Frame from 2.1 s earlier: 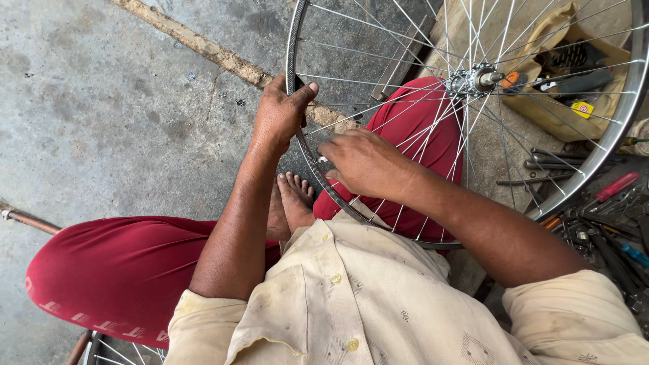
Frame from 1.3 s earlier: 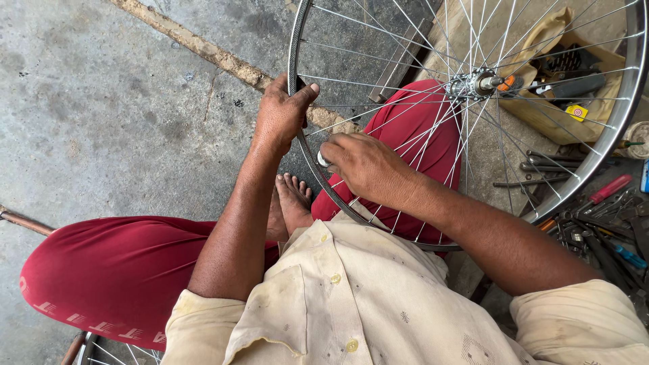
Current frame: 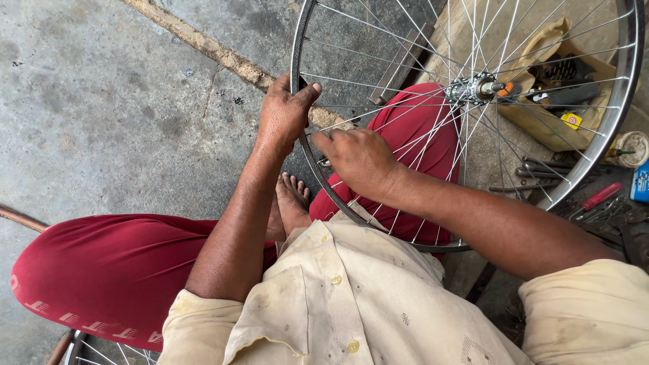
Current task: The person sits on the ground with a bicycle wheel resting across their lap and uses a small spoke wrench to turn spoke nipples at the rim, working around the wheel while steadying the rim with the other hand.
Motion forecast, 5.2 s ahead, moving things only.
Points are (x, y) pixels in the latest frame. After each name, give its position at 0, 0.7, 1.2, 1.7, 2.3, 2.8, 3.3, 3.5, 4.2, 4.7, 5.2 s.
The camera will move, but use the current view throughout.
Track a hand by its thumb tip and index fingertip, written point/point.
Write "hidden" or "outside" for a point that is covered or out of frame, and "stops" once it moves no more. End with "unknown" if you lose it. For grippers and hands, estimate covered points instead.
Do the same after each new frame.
silver spoked bicycle wheel: (471, 90) (474, 91) (435, 79) (426, 76) (467, 90) (475, 87) stops
small round metal spoke wrench: (323, 161) hidden hidden hidden hidden (354, 161) (333, 159) stops
left hand: (317, 87)/(308, 90) (321, 87)/(310, 91) (289, 85)/(281, 92) (277, 85)/(272, 88) (317, 84)/(305, 95) (327, 80)/(311, 77) (330, 79)/(312, 74) (331, 82)/(316, 79) stops
right hand: (330, 155)/(327, 145) (319, 154)/(323, 154) (298, 166)/(289, 151) (320, 146)/(314, 139) (318, 163)/(325, 162) (358, 164)/(357, 155) (340, 160)/(333, 150) (349, 165)/(342, 141) (344, 176)/(336, 150) (345, 179)/(344, 157) (343, 181)/(338, 150)

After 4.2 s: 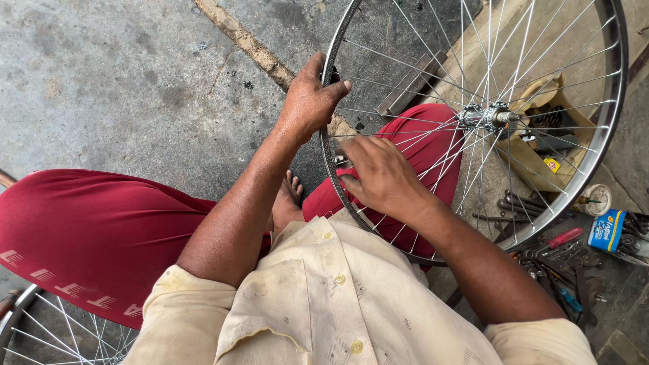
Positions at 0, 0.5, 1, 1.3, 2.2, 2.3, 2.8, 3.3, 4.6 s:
small round metal spoke wrench: (341, 159) (344, 162) (342, 162) (343, 164) (337, 163) (337, 163) (336, 164) (357, 147) (340, 174)
left hand: (348, 84)/(332, 75) (345, 86)/(330, 77) (345, 87)/(331, 79) (347, 88)/(332, 79) (346, 86)/(331, 75) (345, 87)/(331, 76) (347, 74)/(329, 90) (343, 96)/(319, 114) (336, 98)/(320, 90)
right hand: (346, 179)/(345, 151) (347, 181)/(351, 160) (344, 183)/(345, 152) (346, 174)/(349, 158) (347, 162)/(344, 148) (336, 160)/(341, 158) (345, 168)/(341, 165) (355, 164)/(359, 150) (343, 185)/(351, 164)

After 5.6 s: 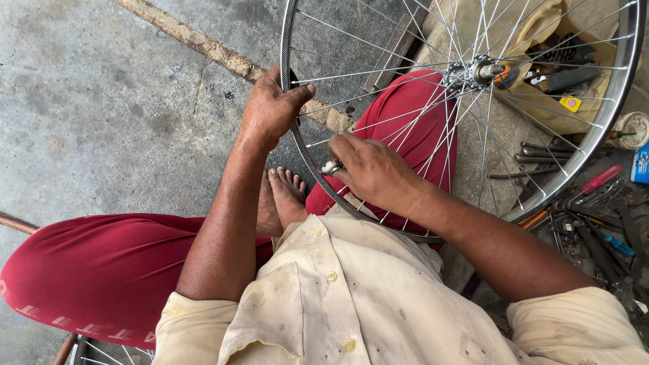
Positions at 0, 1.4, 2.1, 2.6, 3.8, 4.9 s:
silver spoked bicycle wheel: (469, 75) (466, 74) (467, 74) (467, 75) (405, 11) (471, 72)
left hand: (312, 89)/(298, 86) (312, 88)/(299, 86) (312, 87)/(297, 83) (313, 90)/(301, 85) (342, 66)/(329, 70) (324, 83)/(318, 76)
right hand: (337, 176)/(337, 150) (338, 179)/(336, 162) (331, 181)/(317, 149) (336, 173)/(332, 153) (352, 134)/(343, 114) (337, 161)/(336, 160)

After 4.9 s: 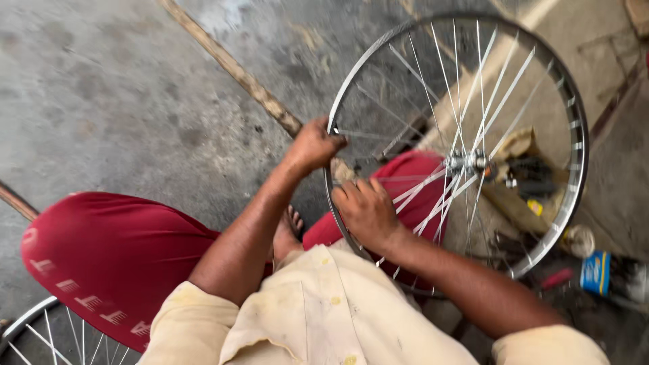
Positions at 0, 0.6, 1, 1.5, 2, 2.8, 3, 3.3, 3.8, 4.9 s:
silver spoked bicycle wheel: (464, 162) (464, 164) (458, 155) (449, 115) (444, 107) (461, 156) (462, 163) stops
small round metal spoke wrench: hidden (341, 207) (351, 199) hidden hidden hidden hidden (346, 205) (339, 190) (338, 208)
left hand: (346, 140)/(340, 134) (339, 144)/(328, 139) (349, 136)/(341, 130) (355, 130)/(344, 130) (355, 131)/(344, 128) (353, 136)/(343, 131) (346, 140)/(340, 132) (340, 142)/(331, 137) (342, 144)/(326, 147) (347, 134)/(333, 127)
right hand: (345, 206)/(344, 205) (347, 218)/(345, 209) (357, 189)/(348, 180) (347, 185)/(349, 176) (352, 179)/(350, 168) (353, 199)/(349, 181) (347, 205)/(347, 205) (352, 213)/(354, 205) (343, 186)/(340, 179) (344, 207)/(345, 197)

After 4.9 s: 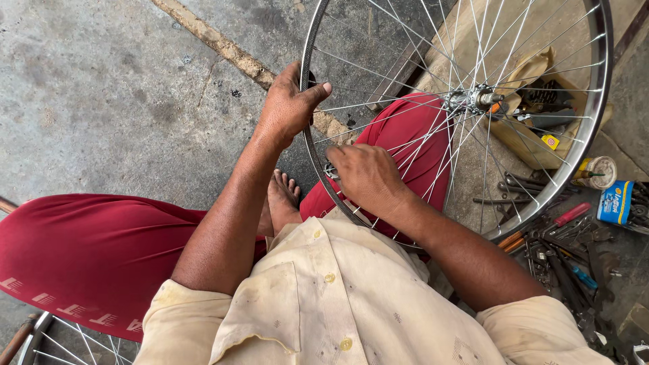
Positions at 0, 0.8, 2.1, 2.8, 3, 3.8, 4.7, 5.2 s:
left hand: (330, 86)/(315, 80) (329, 89)/(315, 84) (331, 87)/(315, 79) (332, 83)/(317, 72) (332, 85)/(317, 77) (331, 84)/(317, 74) (319, 88)/(307, 74) (316, 84)/(304, 72)
right hand: (338, 168)/(337, 158) (334, 179)/(341, 158) (327, 162)/(330, 161) (343, 165)/(339, 156) (340, 179)/(339, 159) (340, 165)/(339, 159) (328, 180)/(321, 159) (320, 162)/(323, 155)

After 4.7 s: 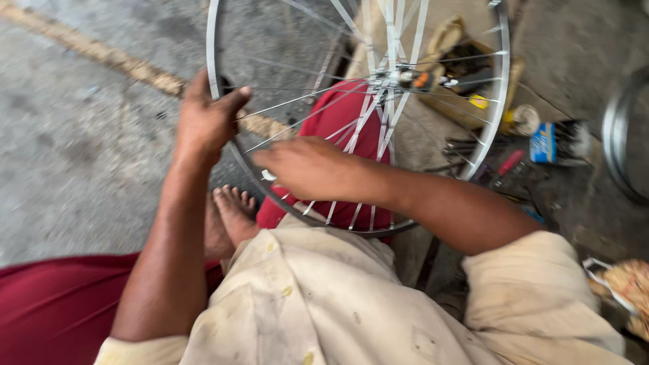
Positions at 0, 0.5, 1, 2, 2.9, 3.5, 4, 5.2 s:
small round metal spoke wrench: (268, 175) hidden hidden (291, 165) (280, 168) (272, 169) (276, 140) (267, 158)
left hand: (246, 94)/(230, 81) (241, 90)/(226, 79) (254, 91)/(238, 82) (257, 90)/(240, 80) (257, 88)/(239, 78) (256, 91)/(236, 77) (253, 89)/(242, 98) (253, 90)/(239, 85)
right hand: (277, 186)/(265, 166) (267, 169)/(268, 160) (269, 175)/(274, 172) (292, 160)/(295, 156) (272, 173)/(274, 168) (284, 179)/(282, 174) (283, 152)/(278, 138) (276, 176)/(268, 142)

